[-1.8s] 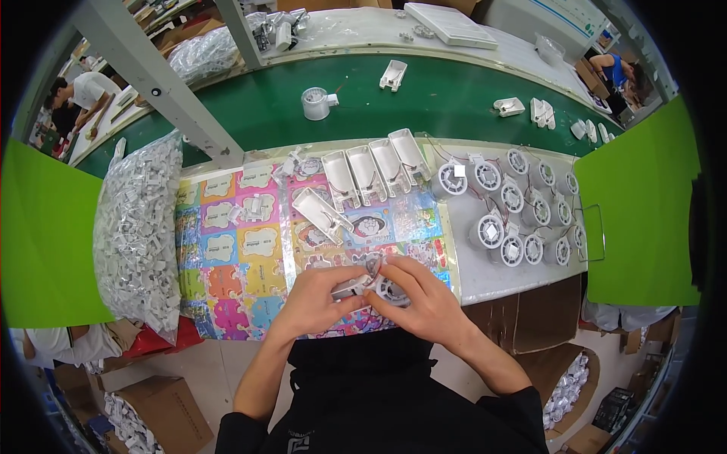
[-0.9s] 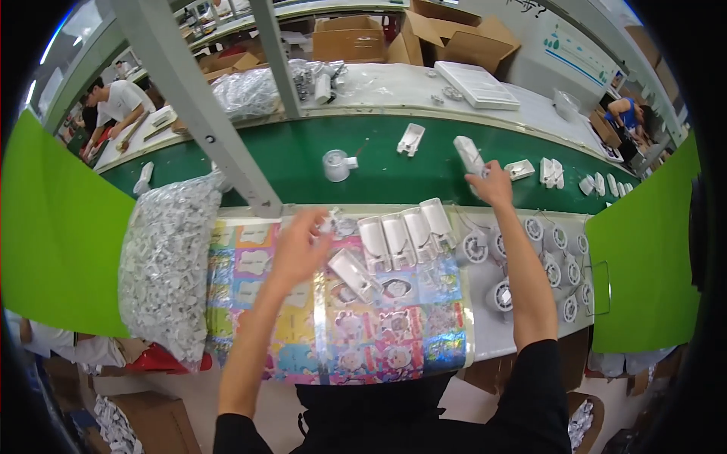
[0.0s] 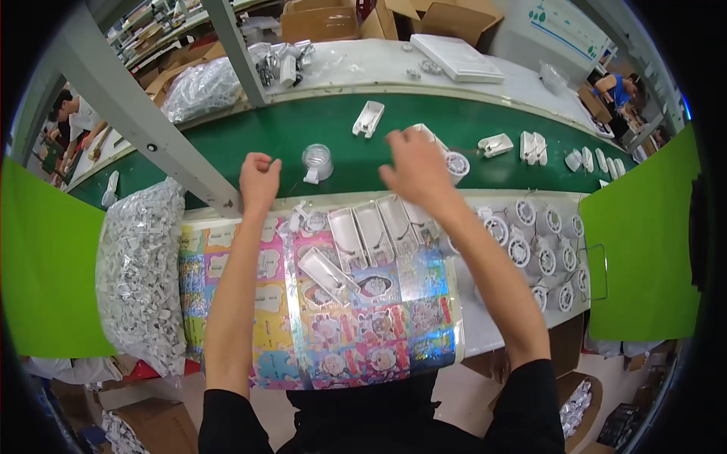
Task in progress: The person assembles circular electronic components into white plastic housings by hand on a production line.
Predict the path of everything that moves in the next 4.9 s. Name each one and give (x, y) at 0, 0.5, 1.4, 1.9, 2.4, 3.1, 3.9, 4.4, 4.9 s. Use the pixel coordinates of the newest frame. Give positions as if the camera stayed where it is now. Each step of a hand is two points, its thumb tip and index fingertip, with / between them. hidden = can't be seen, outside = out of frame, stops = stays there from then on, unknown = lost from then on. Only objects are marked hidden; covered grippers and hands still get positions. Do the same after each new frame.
round white fan module: (317, 161) (287, 151) (326, 355) (348, 364) (347, 352) (347, 364) (398, 333) (401, 322) (414, 342)
white plastic housing: (368, 119) (368, 119) (368, 119) (368, 119) (368, 119) (368, 119) (297, 121) (265, 264) (323, 347)
left hand: (279, 158)/(269, 158) (306, 164)/(281, 142) (345, 354)/(321, 332) (361, 361)/(351, 341) (358, 347)/(351, 328) (344, 344)/(346, 338) (294, 140)/(275, 114) (268, 287)/(240, 262) (330, 369)/(308, 333)
right hand: (390, 167)/(396, 143) (313, 219)/(306, 203) (367, 341)/(355, 327) (367, 348)/(364, 322) (360, 351)/(362, 319) (359, 356)/(353, 330) (412, 308)/(407, 297) (404, 311)/(418, 291) (405, 355)/(403, 329)

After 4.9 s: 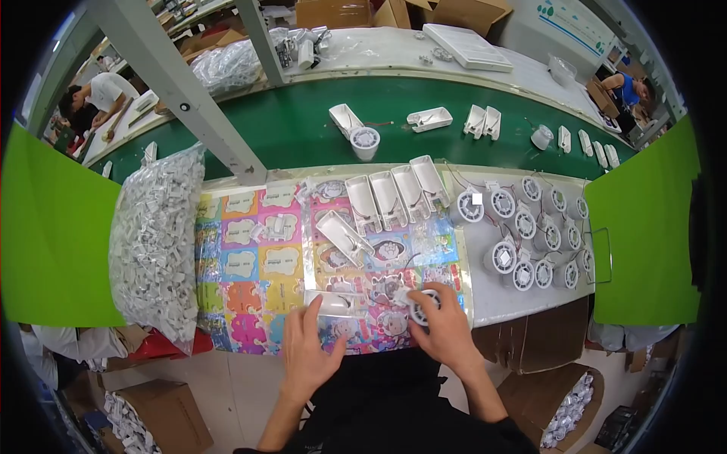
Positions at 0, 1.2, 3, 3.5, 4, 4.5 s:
round white fan module: (424, 306) (403, 300) (393, 277) (479, 125) (462, 118) (462, 118)
white plastic housing: (336, 304) (359, 309) (350, 283) (467, 104) (438, 100) (438, 100)
white plastic housing: (429, 119) (429, 119) (429, 119) (429, 119) (373, 108) (385, 112)
white plastic housing: (475, 120) (475, 120) (475, 120) (475, 120) (475, 120) (420, 89)
white plastic housing: (492, 123) (492, 123) (492, 123) (492, 123) (442, 83) (429, 99)
left hand: (340, 335)/(321, 296) (358, 323)/(360, 288) (348, 301)/(343, 272) (324, 221)/(324, 213) (356, 132)/(358, 109) (386, 118)/(375, 115)
right hand: (415, 323)/(413, 294) (415, 317)/(384, 301) (396, 300)/(371, 281) (458, 132)/(483, 121) (428, 125)/(433, 113) (402, 121)/(406, 114)

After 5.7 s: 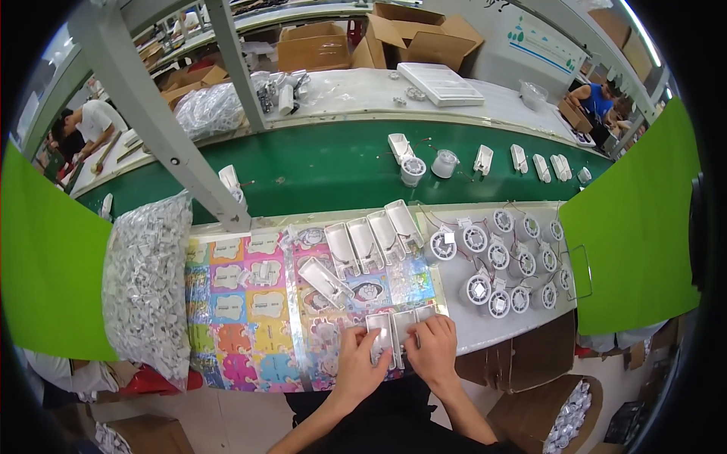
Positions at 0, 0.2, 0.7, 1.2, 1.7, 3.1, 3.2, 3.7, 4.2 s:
white plastic housing: (379, 336) (374, 329) (368, 331) (372, 346) (367, 358) (355, 344) (350, 332) (280, 163) (253, 165)
white plastic housing: (404, 333) (399, 323) (391, 305) stops
white plastic housing: (427, 322) (418, 312) (415, 303) stops
round white fan module: (443, 244) (443, 244) (446, 245) (450, 260) (415, 360) (396, 345) (389, 330) (287, 182) (270, 179)
left hand: (389, 348)/(377, 329) (388, 343)/(371, 326) (374, 338)/(357, 321) (353, 349)/(378, 326) (359, 374)/(370, 343) (362, 355)/(361, 334) (353, 343)/(348, 321) (317, 318)/(315, 313) (334, 236)/(332, 213)
right hand: (411, 336)/(412, 330) (407, 323)/(408, 317) (431, 255)/(452, 230) (443, 274)/(465, 242) (422, 374)/(401, 357) (396, 363)/(380, 346) (392, 350)/(372, 334) (289, 201)/(296, 179) (369, 142)/(375, 133)

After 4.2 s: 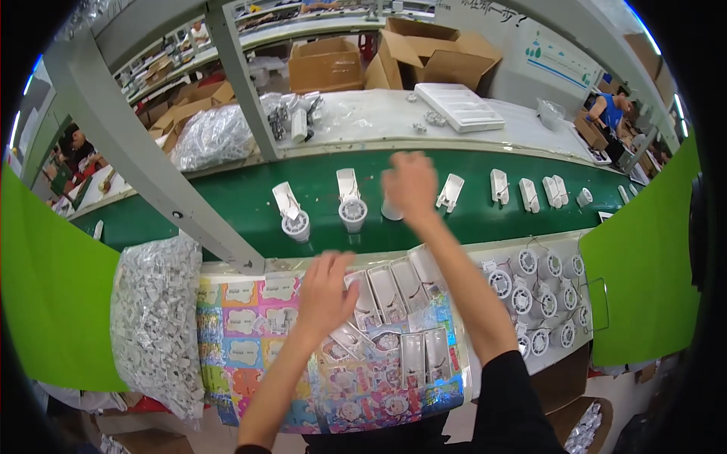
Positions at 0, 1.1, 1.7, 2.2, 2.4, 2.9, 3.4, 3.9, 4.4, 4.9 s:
round white fan module: (393, 208) (379, 198) (299, 402) (319, 421) (373, 421) (371, 418) (284, 412) (270, 404) (316, 410) (339, 426)
white plastic housing: (450, 192) (452, 222) (316, 369) (328, 374) stops
left hand: (353, 282)/(350, 258) (383, 215)/(369, 185) (320, 415)/(282, 371) (342, 420)/(307, 402) (385, 429)/(369, 405) (388, 427)/(359, 388) (267, 420)/(262, 387) (300, 415)/(260, 385) (340, 414)/(303, 384) (358, 417)/(334, 408)
right hand: (388, 175)/(395, 165) (453, 234)/(450, 218) (330, 394)/(314, 381) (349, 445)/(337, 397) (364, 448)/(374, 394) (396, 449)/(389, 395) (282, 322)/(278, 305) (311, 363)/(294, 345) (350, 418)/(337, 397) (368, 409)/(357, 390)

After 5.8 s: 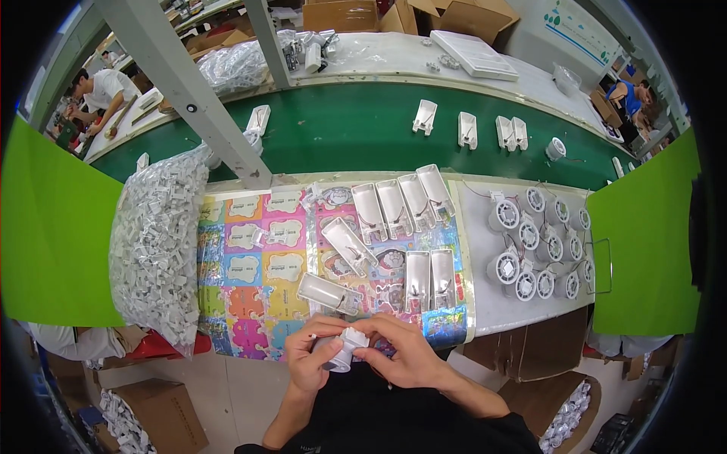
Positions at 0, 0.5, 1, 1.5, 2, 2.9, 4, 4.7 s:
round white fan module: (338, 351) (353, 336) (399, 308) (387, 304) (388, 300) (307, 141) (268, 142) (268, 142)
white plastic housing: (329, 294) (329, 294) (343, 300) (346, 312) (345, 304) (293, 121) (257, 124) (257, 124)
white plastic housing: (425, 116) (425, 116) (425, 116) (425, 116) (425, 116) (425, 116) (376, 114) (252, 226)
white plastic housing: (467, 129) (467, 129) (467, 129) (467, 129) (467, 129) (467, 129) (404, 124) (277, 225)
white plastic housing: (504, 132) (504, 132) (504, 132) (504, 132) (504, 132) (504, 132) (433, 120) (300, 213)
white plastic housing: (519, 133) (519, 133) (519, 133) (519, 133) (519, 133) (519, 133) (451, 114) (323, 193)
left hand: (339, 343)/(343, 331) (320, 366)/(330, 315) (333, 310)/(351, 277) (350, 332)/(366, 287) (361, 318)/(370, 287) (295, 258)/(295, 245) (393, 126)/(381, 131) (254, 245)/(242, 252)
right hand: (356, 353)/(350, 326) (335, 376)/(361, 316) (395, 326)/(389, 295) (404, 318)/(365, 307) (400, 316)/(365, 302) (289, 150)/(307, 128) (430, 134)/(434, 135) (313, 235)/(313, 230)

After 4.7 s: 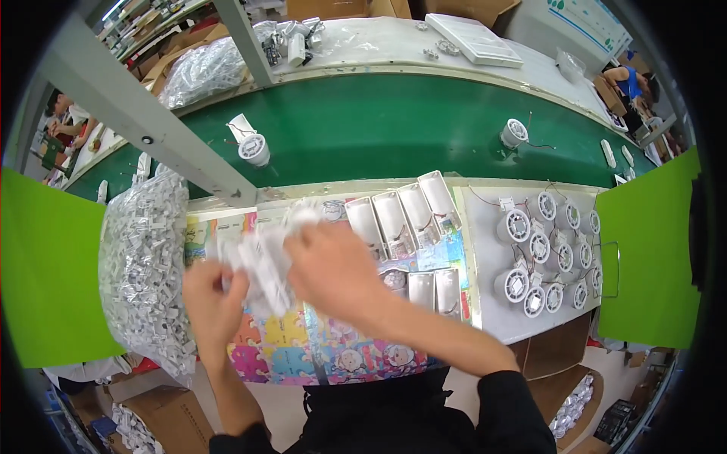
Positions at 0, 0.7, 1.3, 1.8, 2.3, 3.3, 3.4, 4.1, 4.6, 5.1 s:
white plastic housing: (421, 292) (421, 292) (421, 292) (430, 326) (411, 342) (407, 345) (406, 345) (522, 127) (489, 113) (487, 115)
white plastic housing: (231, 267) (258, 288) (261, 302) stops
white plastic housing: (257, 270) (290, 291) stops
white plastic housing: (281, 255) (316, 289) (330, 294) stops
white plastic housing: (306, 230) (336, 265) (351, 274) stops
round white fan module: (513, 284) (513, 284) (507, 281) (462, 349) (454, 348) (452, 349) (451, 350) (543, 167) (504, 139) (506, 148)
round white fan module: (515, 134) (515, 134) (515, 134) (515, 134) (515, 134) (515, 134) (515, 134) (515, 134) (432, 127) (378, 337)
left hand: (239, 275)/(227, 284) (286, 292)/(274, 304) (395, 306)/(404, 297) (403, 328)/(429, 305) (396, 362)/(420, 316) (405, 350)/(423, 322) (405, 350)/(422, 322) (432, 175)/(440, 146) (432, 139)/(433, 118) (393, 337)/(386, 308)
right hand: (302, 263)/(301, 257) (336, 290)/(336, 278) (485, 287)/(515, 262) (448, 372)/(463, 325) (451, 360)/(435, 346) (441, 363)/(430, 351) (441, 363)/(429, 351) (526, 180)/(535, 151) (497, 144)/(508, 121) (329, 197)/(317, 191)

